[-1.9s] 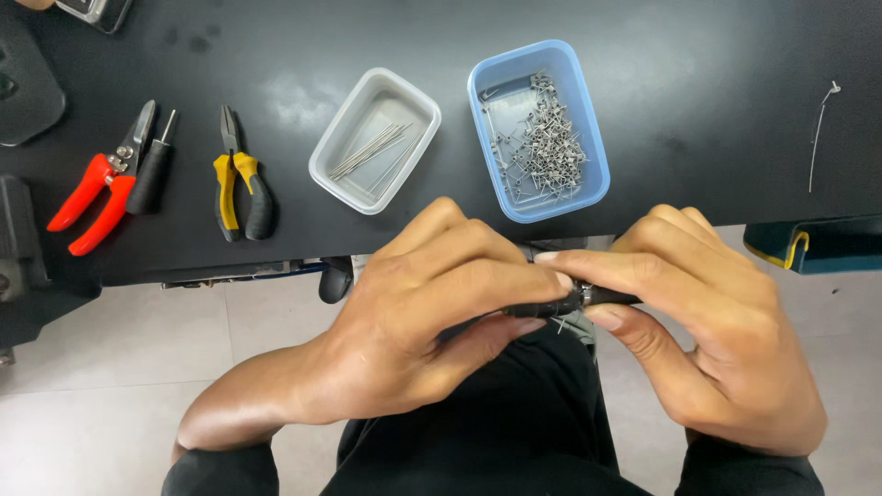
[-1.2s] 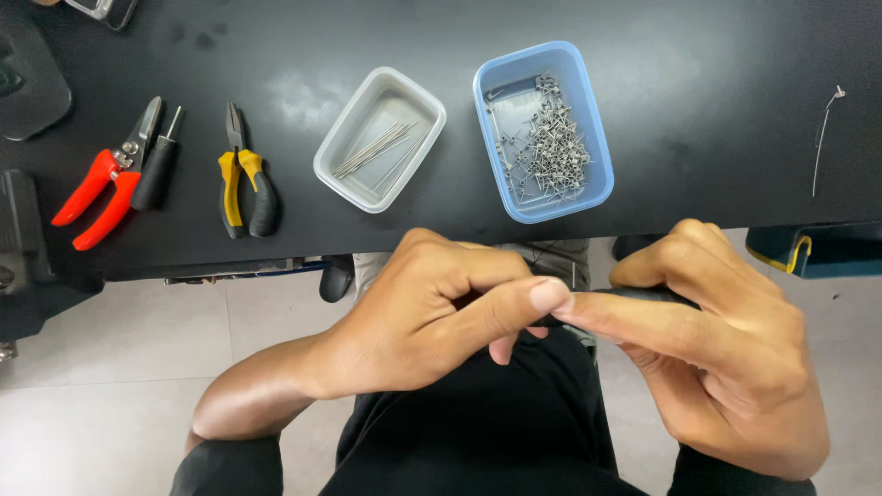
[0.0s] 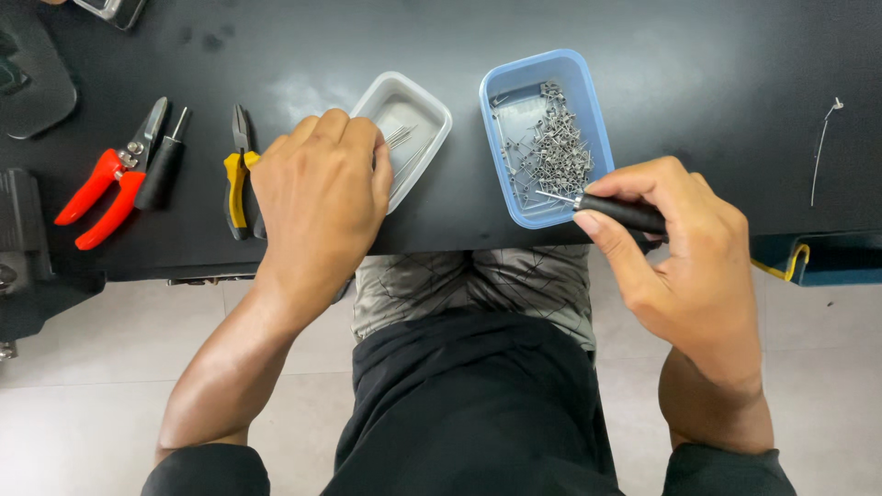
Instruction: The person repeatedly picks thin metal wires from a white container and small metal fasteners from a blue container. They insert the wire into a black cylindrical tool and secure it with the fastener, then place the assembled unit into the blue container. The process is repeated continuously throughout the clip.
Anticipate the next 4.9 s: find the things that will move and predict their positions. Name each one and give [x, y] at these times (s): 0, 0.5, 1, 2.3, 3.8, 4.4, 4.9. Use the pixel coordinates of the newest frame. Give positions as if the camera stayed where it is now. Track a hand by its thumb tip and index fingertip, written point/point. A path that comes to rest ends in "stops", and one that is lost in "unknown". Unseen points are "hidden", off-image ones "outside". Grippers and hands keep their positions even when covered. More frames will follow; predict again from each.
black cylindrical winding tool with hollow tip: [435, 230] [383, 192] [454, 275] [507, 287] [522, 292] [485, 252] [473, 247]
black-handled tool with metal pin: [620, 214] [589, 202] [569, 266] [603, 295] [621, 300] [622, 260] [626, 197]
thin metal wire: hidden hidden [520, 274] [548, 240] [570, 298] [559, 266] hidden
left hand: [377, 143]/[362, 158] [428, 172]/[419, 178] [512, 283]/[504, 279] [523, 297]/[501, 307] [547, 319]/[555, 294] [508, 270]/[515, 239] [379, 143]/[358, 159]
right hand: [586, 213]/[601, 194] [562, 201]/[570, 179] [541, 280]/[546, 252] [570, 306]/[570, 277] [587, 315]/[601, 274] [589, 278]/[594, 243] [597, 191]/[611, 180]

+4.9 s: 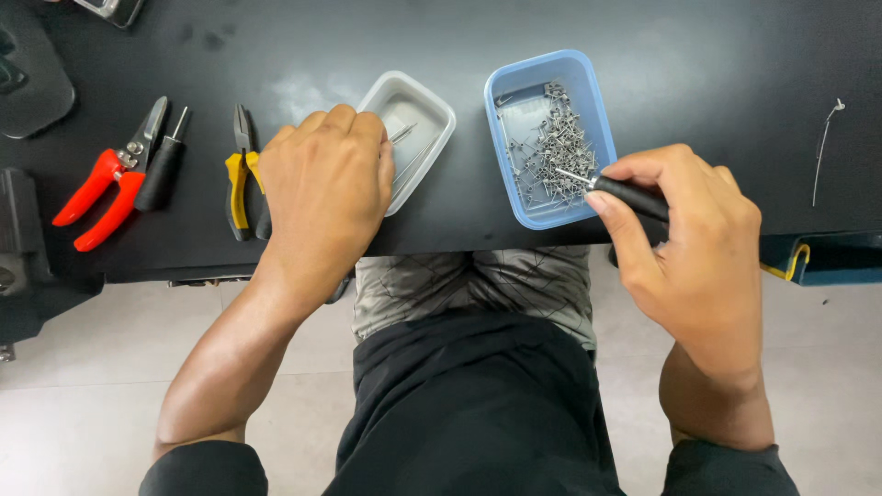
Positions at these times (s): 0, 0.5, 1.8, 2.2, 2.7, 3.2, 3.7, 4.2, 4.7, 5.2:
black cylindrical winding tool with hollow tip: [480, 248] [469, 243] [543, 275] [538, 269] [527, 236] [540, 250] [544, 262] [564, 264] [456, 201] [431, 202]
black-handled tool with metal pin: [631, 197] [584, 244] [620, 279] [611, 261] [608, 234] [618, 249] [622, 260] [649, 272] [681, 210] [638, 208]
thin metal wire: hidden [536, 246] [572, 238] [580, 322] [573, 280] [573, 271] [587, 261] [594, 279] hidden hidden
left hand: [382, 142]/[361, 158] [527, 250]/[522, 249] [546, 254]/[565, 203] [517, 264]/[547, 251] [546, 263]/[541, 217] [556, 270]/[570, 230] [559, 274]/[581, 243] [581, 290]/[603, 244] [473, 223]/[473, 183] [385, 138]/[373, 157]
right hand: [602, 191]/[617, 180] [550, 251]/[566, 222] [581, 270]/[607, 257] [582, 287]/[547, 199] [580, 249]/[554, 197] [604, 258]/[563, 221] [608, 268]/[569, 233] [619, 287]/[624, 253] [649, 209]/[661, 191] [606, 205]/[617, 189]

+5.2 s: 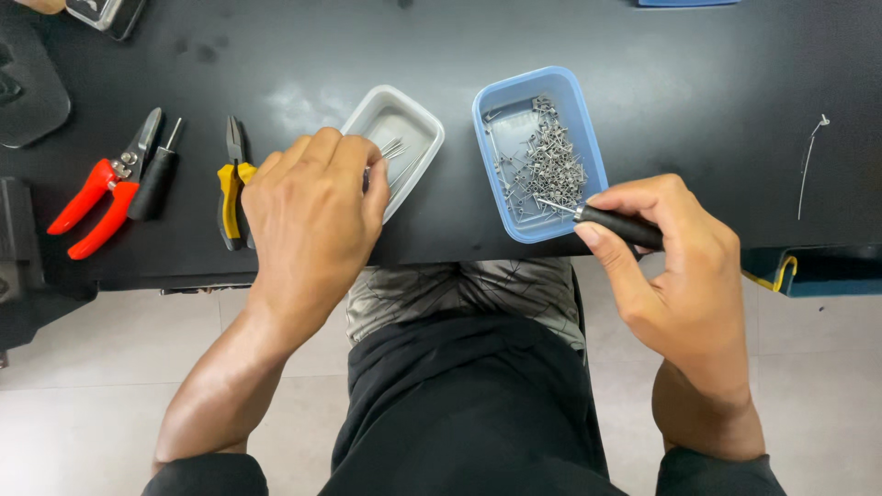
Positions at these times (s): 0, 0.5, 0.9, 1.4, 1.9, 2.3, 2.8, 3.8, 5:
black cylindrical winding tool with hollow tip: [416, 218] [391, 218] [441, 278] [497, 293] [517, 299] [500, 296] [502, 298] [507, 310] hidden
black-handled tool with metal pin: [620, 226] [590, 219] [563, 267] [560, 291] [593, 291] [589, 297] [592, 297] [596, 325] [601, 223]
thin metal wire: hidden hidden [512, 273] [532, 312] [555, 354] [542, 250] [542, 293] [552, 330] hidden
left hand: [374, 152]/[362, 171] [433, 204]/[424, 213] [501, 284]/[486, 286] [488, 337]/[556, 247] [501, 299]/[526, 283] [518, 319]/[499, 298] [517, 325]/[516, 287] [525, 334]/[526, 306] [380, 154]/[364, 163]
right hand: [589, 222]/[600, 206] [558, 224]/[575, 195] [535, 282]/[543, 249] [525, 296]/[553, 274] [561, 312]/[536, 220] [552, 309]/[553, 281] [558, 314]/[560, 275] [573, 333]/[570, 309] [570, 221]/[583, 202]

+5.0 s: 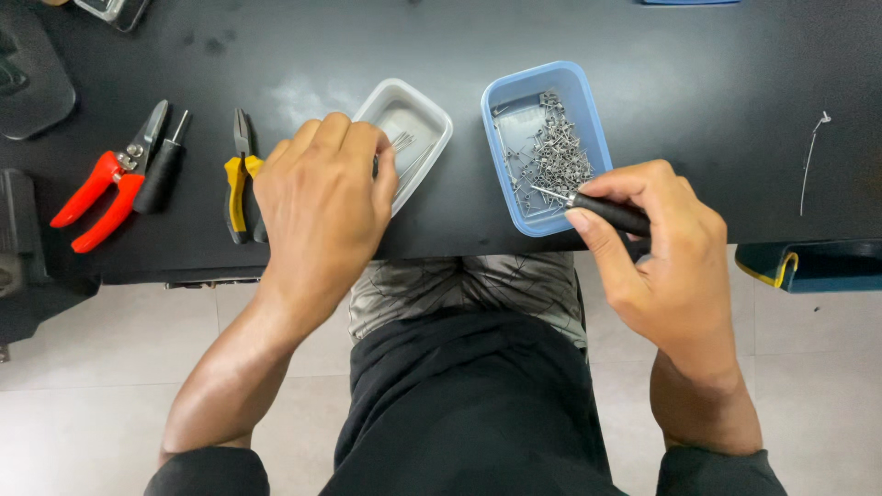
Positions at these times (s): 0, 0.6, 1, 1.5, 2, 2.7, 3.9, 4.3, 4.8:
black cylindrical winding tool with hollow tip: hidden [469, 272] [522, 270] [545, 282] [524, 291] [535, 304] [531, 302] [464, 252] [401, 205]
black-handled tool with metal pin: [609, 214] [589, 263] [584, 274] [614, 281] [608, 289] [607, 296] [625, 304] [684, 212] [603, 210]
thin metal wire: hidden [537, 269] [558, 301] [586, 344] [572, 264] [561, 329] [575, 300] hidden hidden
left hand: [387, 146]/[371, 155] [525, 277]/[517, 276] [531, 312]/[575, 225] [508, 281]/[560, 280] [541, 318]/[536, 277] [542, 317]/[561, 282] [550, 328]/[579, 288] [400, 173]/[412, 133] [450, 195]/[441, 201]
right hand: [578, 212]/[591, 193] [562, 274]/[570, 244] [551, 277]/[575, 257] [581, 301]/[548, 213] [576, 309]/[560, 234] [591, 305]/[544, 256] [593, 315]/[594, 283] [651, 206]/[667, 190] [574, 215]/[587, 186]

